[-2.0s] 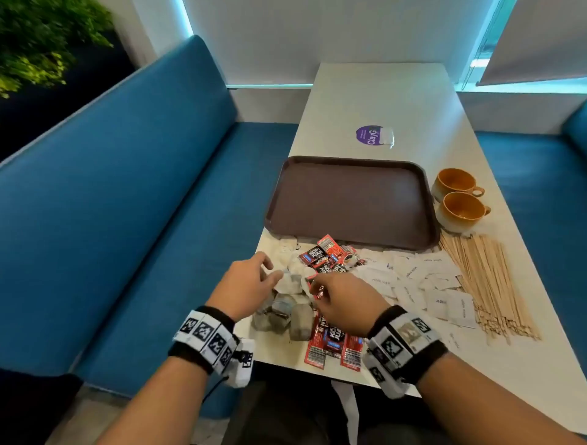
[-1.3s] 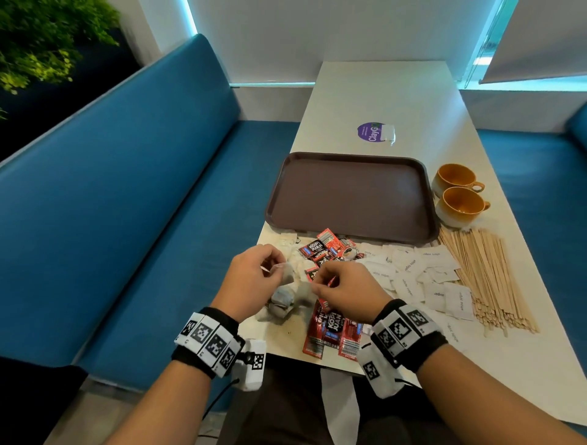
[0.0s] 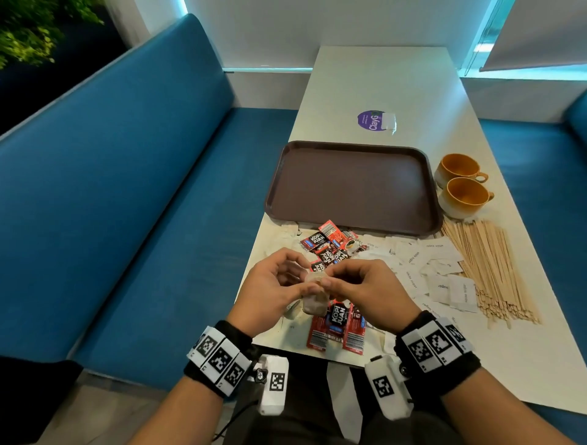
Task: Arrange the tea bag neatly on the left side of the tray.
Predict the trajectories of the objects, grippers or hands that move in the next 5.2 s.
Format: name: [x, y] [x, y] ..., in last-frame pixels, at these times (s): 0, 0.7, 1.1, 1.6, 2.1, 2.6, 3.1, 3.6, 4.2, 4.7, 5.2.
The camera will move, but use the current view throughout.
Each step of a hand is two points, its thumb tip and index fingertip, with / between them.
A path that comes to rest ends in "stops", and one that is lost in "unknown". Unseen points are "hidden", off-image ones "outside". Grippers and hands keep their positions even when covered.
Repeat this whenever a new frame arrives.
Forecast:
bunch of tea bags: [316, 295] [319, 303] [321, 297] [304, 292] [314, 287] [315, 280] [308, 277] [312, 277] [315, 281] [315, 279] [314, 274]
left hand: [319, 290]/[309, 269] [294, 286]/[284, 273] [280, 287]/[280, 269] [302, 289]/[302, 279] [279, 268]/[283, 264] [278, 253]/[273, 247] [293, 262]/[294, 255] [297, 273]/[297, 249] [257, 277]/[252, 268] [265, 275]/[263, 275] [291, 278]/[288, 266]
right hand: [325, 281]/[323, 278] [322, 285]/[325, 289] [327, 283]/[329, 284] [310, 278]/[309, 278] [319, 275]/[314, 267] [320, 263]/[314, 264] [314, 259]/[310, 256] [316, 262]/[312, 253] [319, 265]/[313, 262] [322, 264]/[317, 261] [326, 256]/[321, 253]

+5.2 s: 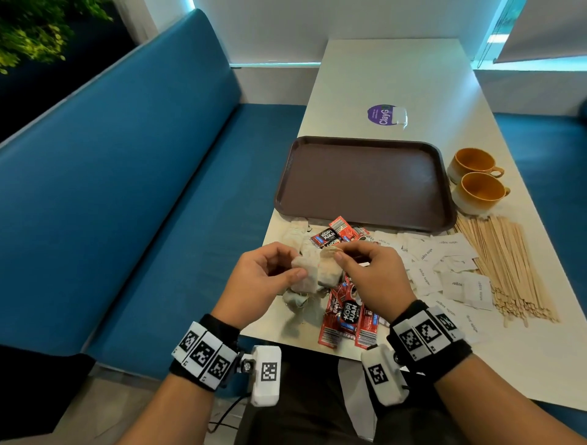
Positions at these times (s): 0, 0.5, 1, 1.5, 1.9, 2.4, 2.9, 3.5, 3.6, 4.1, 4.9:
bunch of tea bags: [327, 271] [322, 273] [322, 270] [316, 269] [302, 261] [289, 254] [275, 218] [278, 204] [282, 205] [231, 198] [309, 284]
red and black coffee sachet: [349, 315] [349, 315] [349, 315] [353, 323] [350, 351] [342, 314] hidden hidden hidden [346, 301] [346, 301]
left hand: [303, 275]/[301, 263] [323, 270]/[313, 254] [327, 266]/[314, 249] [323, 251]/[332, 246] [319, 269]/[320, 251] [308, 258]/[307, 251] [298, 224]/[299, 217] [303, 208]/[304, 198] [306, 210]/[307, 201] [257, 201]/[258, 195] [320, 249]/[342, 261]
right hand: [338, 252]/[333, 249] [331, 263]/[326, 258] [329, 264]/[327, 256] [324, 254]/[320, 247] [324, 251]/[326, 248] [343, 314]/[342, 302] [325, 318]/[313, 308] [298, 305]/[298, 254] [285, 295]/[290, 260] [339, 253]/[338, 250] [321, 276]/[317, 252]

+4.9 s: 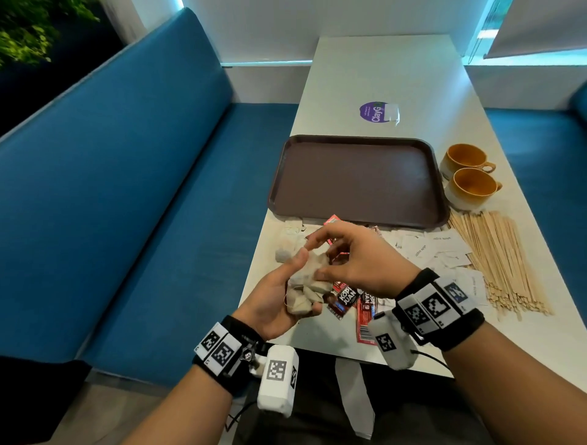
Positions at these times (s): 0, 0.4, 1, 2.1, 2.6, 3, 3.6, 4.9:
bunch of tea bags: [303, 284] [280, 271] [255, 284] [244, 288] [278, 296] [248, 289] [247, 274] [271, 264]
left hand: [313, 249]/[336, 260] [306, 270]/[307, 263] [270, 278]/[276, 281] [258, 288]/[264, 281] [268, 254]/[305, 272] [267, 284]/[270, 284] [264, 270]/[261, 265] [296, 258]/[291, 253]
right hand: [315, 276]/[310, 251] [335, 262]/[342, 265] [340, 299]/[339, 297] [321, 267]/[310, 255] [292, 277]/[280, 261] [312, 252]/[307, 248] [296, 265]/[306, 252] [316, 261]/[316, 258]

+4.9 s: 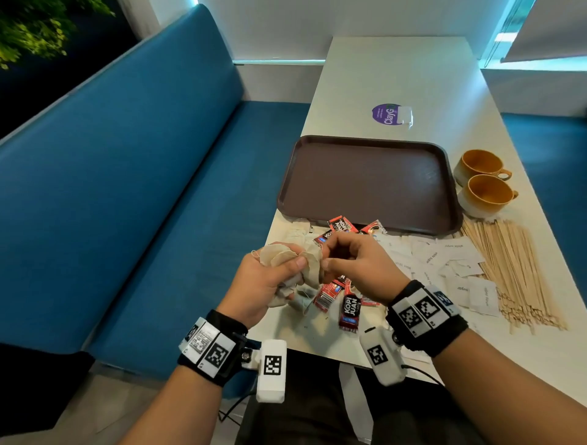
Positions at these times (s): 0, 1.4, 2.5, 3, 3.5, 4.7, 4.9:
bunch of tea bags: [281, 266] [309, 275] [275, 245] stops
white tea bag with string: hidden [329, 259] [321, 160] [311, 145] [307, 146] [302, 140] [302, 140]
left hand: [306, 262]/[301, 256] [325, 271]/[332, 257] [288, 233]/[291, 246] [291, 236]/[286, 241] [290, 238]/[287, 239] [292, 239]/[284, 235] [292, 241]/[285, 232]
right hand: [326, 265]/[325, 262] [332, 256]/[328, 245] [321, 152]/[324, 155] [308, 142]/[312, 145] [310, 138]/[309, 139] [288, 218]/[285, 212] [282, 226]/[290, 229]

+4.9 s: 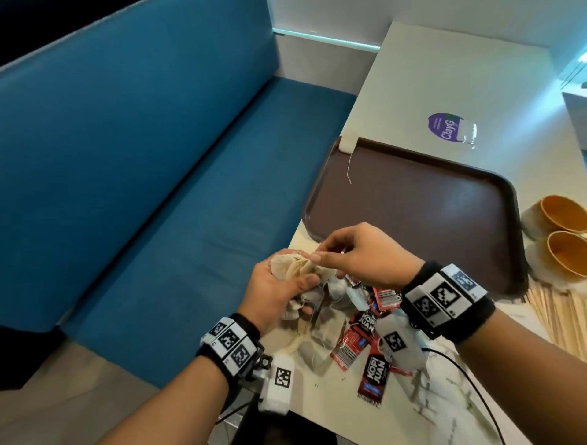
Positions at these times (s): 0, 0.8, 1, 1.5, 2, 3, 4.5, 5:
bunch of tea bags: [293, 274] [292, 273] [294, 275] [296, 277] [293, 245] [301, 247] stops
white tea bag with string: hidden [320, 261] [318, 264] [322, 264] [353, 203] [346, 152] stops
left hand: [319, 277]/[312, 262] [317, 277]/[313, 268] [317, 276]/[314, 268] [316, 275]/[315, 272] [304, 233]/[311, 244] [312, 238]/[312, 255] [322, 241]/[321, 242] [324, 250]/[321, 245]
right hand: [310, 256]/[318, 259] [340, 267]/[336, 254] [321, 255]/[326, 252] [326, 252]/[328, 244] [361, 198]/[362, 203] [351, 145]/[357, 144] [326, 237]/[326, 238] [337, 229]/[350, 220]

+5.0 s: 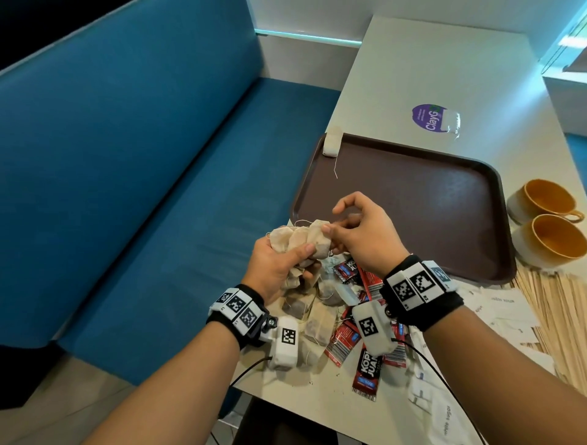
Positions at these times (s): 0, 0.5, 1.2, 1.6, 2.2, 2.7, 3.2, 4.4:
bunch of tea bags: [292, 244] [287, 243] [290, 247] [290, 247] [291, 247] [290, 241] [298, 229] [297, 241]
white tea bag with string: [319, 239] [343, 184] [326, 157] [328, 153] stops
left hand: [312, 247]/[309, 242] [299, 237]/[308, 241] [302, 237]/[307, 251] [302, 238]/[303, 247] [303, 238]/[303, 249] [309, 243]/[312, 238] [312, 226]/[321, 216] [321, 226]/[324, 231]
right hand: [324, 226]/[336, 215] [350, 179]/[355, 166] [333, 152]/[334, 148] [334, 150]/[337, 145] [329, 142]/[329, 143] [334, 246]/[312, 227] [331, 239]/[328, 230] [329, 240]/[333, 237]

